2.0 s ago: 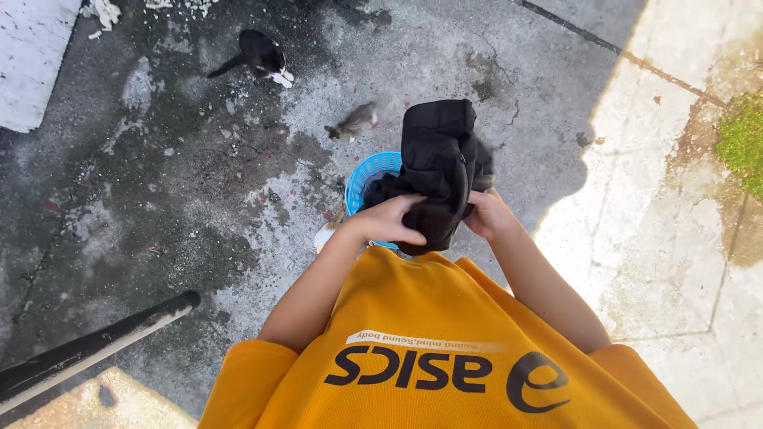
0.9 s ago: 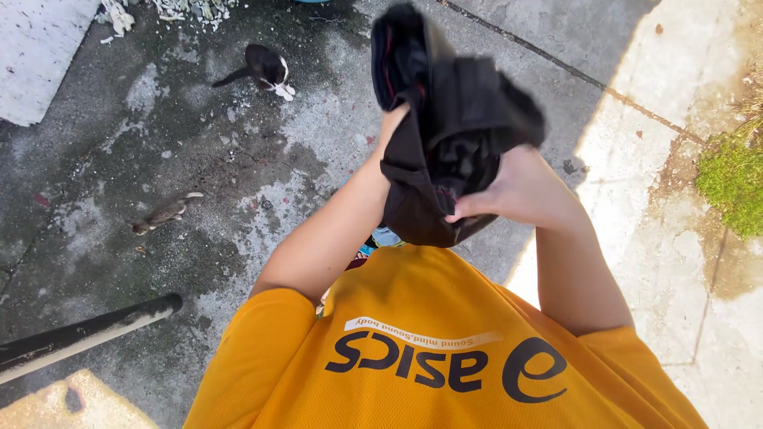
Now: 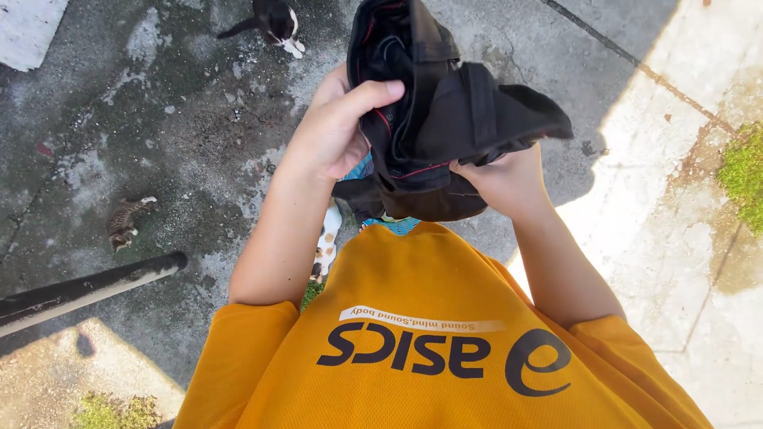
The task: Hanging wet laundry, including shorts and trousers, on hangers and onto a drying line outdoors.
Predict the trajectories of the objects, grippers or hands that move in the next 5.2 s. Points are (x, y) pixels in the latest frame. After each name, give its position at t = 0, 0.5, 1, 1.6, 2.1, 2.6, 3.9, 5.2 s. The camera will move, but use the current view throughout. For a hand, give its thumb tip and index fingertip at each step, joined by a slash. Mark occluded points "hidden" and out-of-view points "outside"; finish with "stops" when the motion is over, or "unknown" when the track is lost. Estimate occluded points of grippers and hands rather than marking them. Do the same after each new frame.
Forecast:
black trousers: (439, 119) (454, 117) (438, 175) (445, 162) (438, 154) (451, 157) (450, 146) (439, 164)
left hand: (378, 75)/(397, 66) (396, 61)/(405, 47) (397, 159)/(382, 107) (424, 113)/(439, 130) (421, 143)/(432, 135) (423, 178)/(438, 157) (421, 159)/(436, 141) (422, 150)/(436, 158)
right hand: (449, 160)/(473, 108) (473, 132)/(488, 100) (504, 130)/(494, 125) (470, 204)/(468, 170) (465, 170)/(455, 142) (471, 170)/(459, 138) (458, 183)/(451, 137) (461, 163)/(453, 146)

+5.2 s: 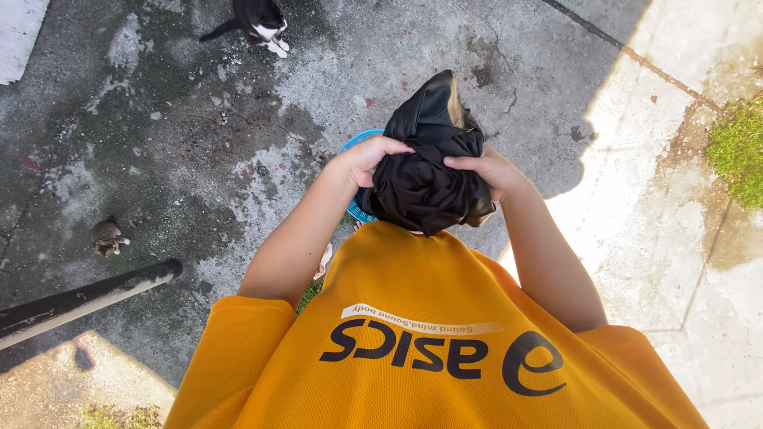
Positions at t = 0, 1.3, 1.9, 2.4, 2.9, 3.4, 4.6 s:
black trousers: (427, 164) (428, 166) (424, 153) (429, 164) (425, 156) (439, 183) (457, 161)
left hand: (409, 151)/(424, 159) (424, 158)/(433, 158) (420, 147)/(437, 151) (415, 162)/(399, 145) (442, 186)/(400, 174) (403, 166)/(402, 133) (406, 178)/(413, 159)
right hand: (449, 163)/(440, 147) (478, 140)/(484, 137) (448, 179)/(451, 177) (524, 151)/(515, 141) (442, 201)/(465, 135) (496, 173)/(473, 157) (517, 148)/(491, 137)

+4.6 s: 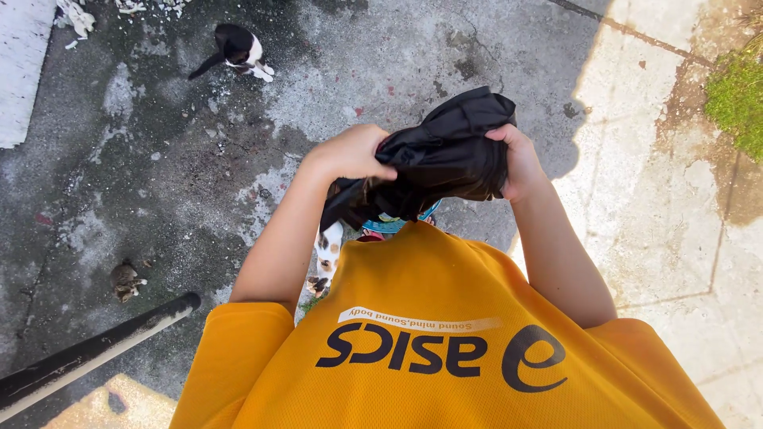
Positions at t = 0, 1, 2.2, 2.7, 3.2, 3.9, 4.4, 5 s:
black trousers: (439, 155) (434, 159) (429, 146) (422, 152) (415, 150) stops
left hand: (390, 178)/(395, 159) (431, 164)/(443, 139) (410, 142)/(416, 134) (426, 156)/(434, 139) (401, 143)/(413, 127) (403, 152)/(415, 139) (401, 143)/(408, 136) (413, 150)/(414, 136)
right hand: (495, 133)/(470, 126) (436, 194)/(423, 155) (453, 173)/(447, 111) (446, 172)/(440, 160) (432, 172)/(432, 155) (438, 170)/(433, 156) (429, 175)/(433, 162) (431, 177)/(432, 159)

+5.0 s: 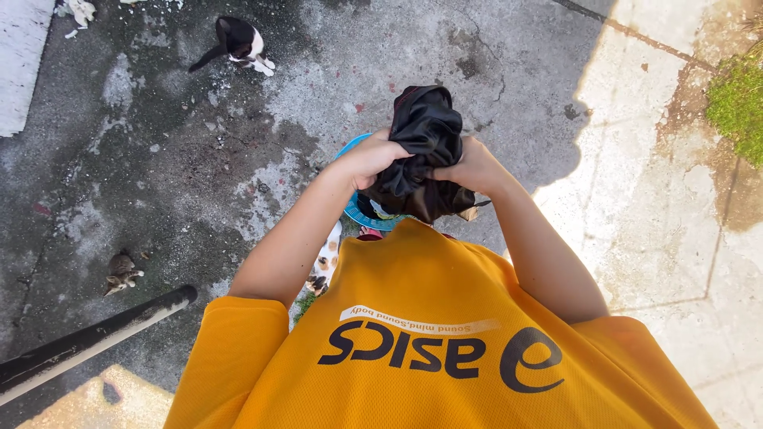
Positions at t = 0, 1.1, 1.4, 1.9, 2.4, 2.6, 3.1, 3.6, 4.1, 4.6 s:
black trousers: (421, 155) (422, 150) (422, 154) (421, 154) (420, 151) (424, 154) (424, 152) (425, 141) (415, 145) (403, 146)
left hand: (417, 150)/(418, 136) (412, 144)/(413, 134) (421, 168)/(428, 141) (416, 151)/(423, 138) (405, 150)/(407, 129) (413, 146)/(423, 139) (407, 158)/(413, 141) (414, 169)/(434, 142) (412, 146)/(426, 130) (405, 159)/(417, 133)
right hand: (434, 178)/(436, 160) (439, 166)/(441, 144) (445, 161)/(441, 147) (437, 170)/(437, 150) (441, 163)/(450, 143) (440, 170)/(437, 156) (445, 159)/(444, 129) (445, 151)/(469, 115) (452, 136)/(455, 130) (455, 121)/(450, 126)

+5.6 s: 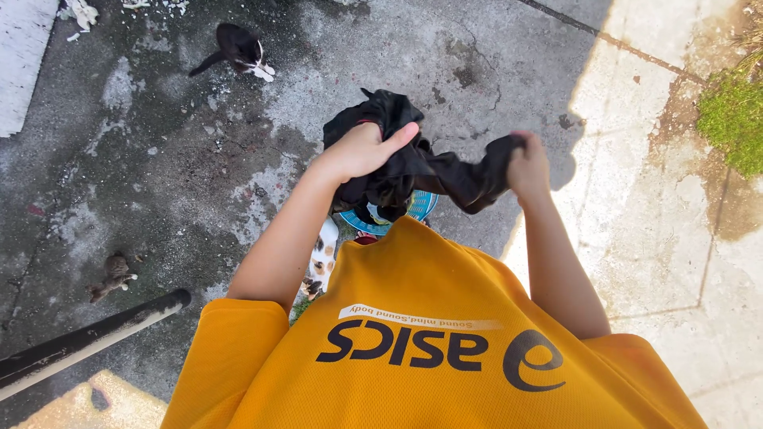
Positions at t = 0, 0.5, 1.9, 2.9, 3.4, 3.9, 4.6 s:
black trousers: (399, 161) (431, 152) (440, 122) (438, 97) (462, 113) (457, 131) (466, 87)
left hand: (413, 130)/(384, 134) (458, 173)/(461, 163) (299, 62)/(302, 46) (295, 58)/outside unknown
right hand: (518, 150)/(516, 133) (447, 157)/(483, 80) (642, 61)/(657, 50) (620, 105)/(646, 81) (649, 34)/(653, 13) (596, 59)/(599, 49) outside

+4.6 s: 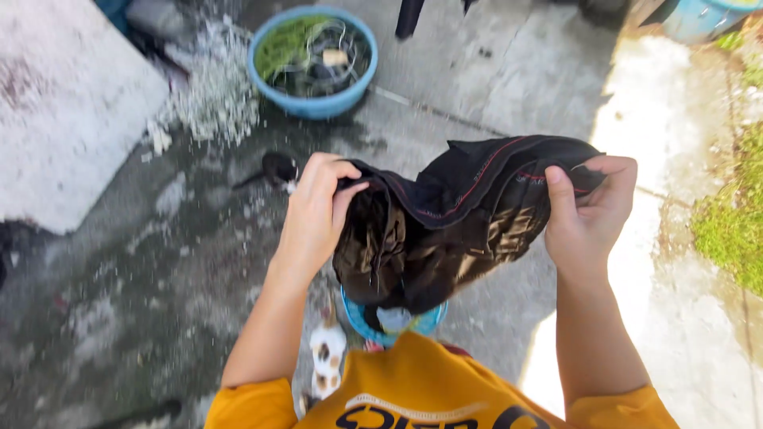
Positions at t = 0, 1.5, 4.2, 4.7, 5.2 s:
black trousers: (453, 220) (485, 104) (427, 212) (438, 238) (423, 235)
teal plastic hanger: hidden outside hidden (475, 162) (456, 176)
left hand: (362, 186)/(351, 173) outside (312, 175)/(288, 168) (287, 191)/(286, 167) (265, 187)/(269, 176)
right hand: (552, 170)/(585, 171) outside unknown

